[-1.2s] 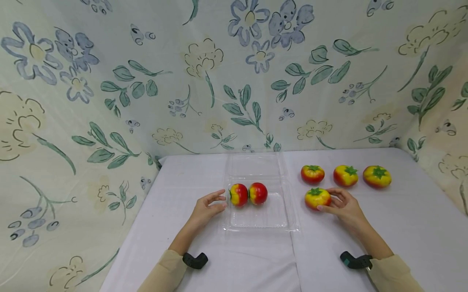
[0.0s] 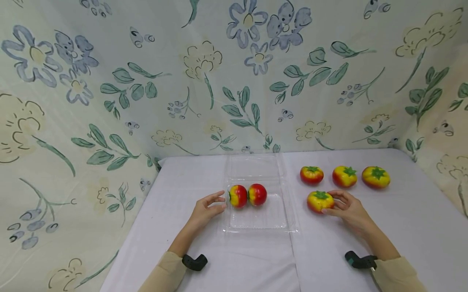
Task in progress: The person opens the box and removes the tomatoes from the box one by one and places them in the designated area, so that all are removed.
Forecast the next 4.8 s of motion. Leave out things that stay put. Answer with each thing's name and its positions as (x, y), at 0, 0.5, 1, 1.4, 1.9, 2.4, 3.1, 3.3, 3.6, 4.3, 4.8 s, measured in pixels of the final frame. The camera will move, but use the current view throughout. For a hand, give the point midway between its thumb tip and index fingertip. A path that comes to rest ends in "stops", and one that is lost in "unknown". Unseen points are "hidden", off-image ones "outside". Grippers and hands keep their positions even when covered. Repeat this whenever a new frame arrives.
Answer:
right hand: (329, 201) (330, 202) (330, 203) (330, 204) (334, 200) (332, 195) (320, 195) (314, 195) (303, 197) (281, 198) (274, 198)

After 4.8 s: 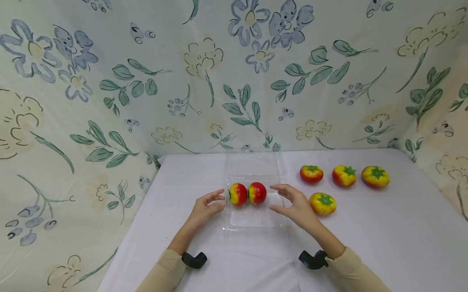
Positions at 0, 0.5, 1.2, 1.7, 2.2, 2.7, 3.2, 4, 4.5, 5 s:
right hand: (274, 197) (269, 196) (263, 193) (260, 192) (258, 192) (259, 193) (260, 193) (263, 194) (265, 195) (267, 195)

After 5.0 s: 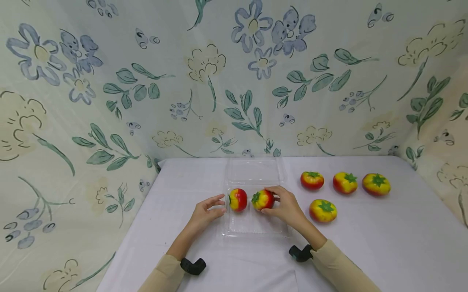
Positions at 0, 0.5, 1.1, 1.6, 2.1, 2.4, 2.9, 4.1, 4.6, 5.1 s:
red and yellow tomato: (263, 200) (265, 195) (271, 196) (277, 195) (282, 195) (286, 195) (296, 193) (313, 190) (320, 190) (327, 189)
right hand: (267, 200) (270, 196) (277, 196) (284, 195) (289, 196) (295, 195) (306, 192) (323, 190) (332, 189) (339, 188)

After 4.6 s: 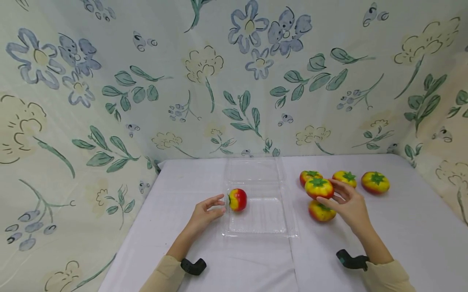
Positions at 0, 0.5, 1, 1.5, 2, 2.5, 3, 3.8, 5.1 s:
red and yellow tomato: (319, 189) (325, 188) (331, 188) (338, 189) (343, 193) (346, 198) (349, 201) (350, 206) (352, 208)
right hand: (331, 188) (337, 187) (343, 187) (349, 189) (355, 193) (358, 197) (359, 200) (359, 204) (361, 206)

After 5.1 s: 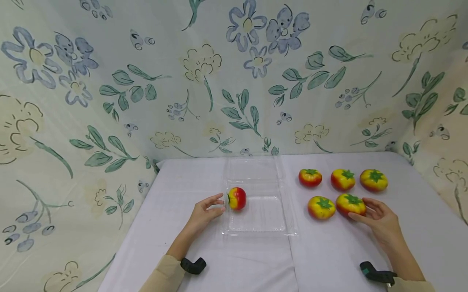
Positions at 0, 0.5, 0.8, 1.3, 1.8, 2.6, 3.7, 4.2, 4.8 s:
right hand: (359, 204) (362, 198) (359, 192) (356, 189) (345, 184) (316, 184) (284, 191) (274, 192) (262, 193)

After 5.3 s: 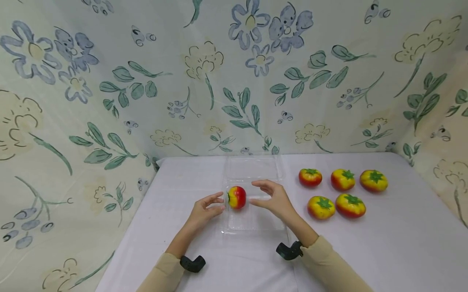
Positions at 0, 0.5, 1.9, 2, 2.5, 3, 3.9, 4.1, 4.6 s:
right hand: (255, 192) (249, 192) (240, 194) (240, 194) (240, 195) (240, 195) (241, 197) (242, 198) (245, 193)

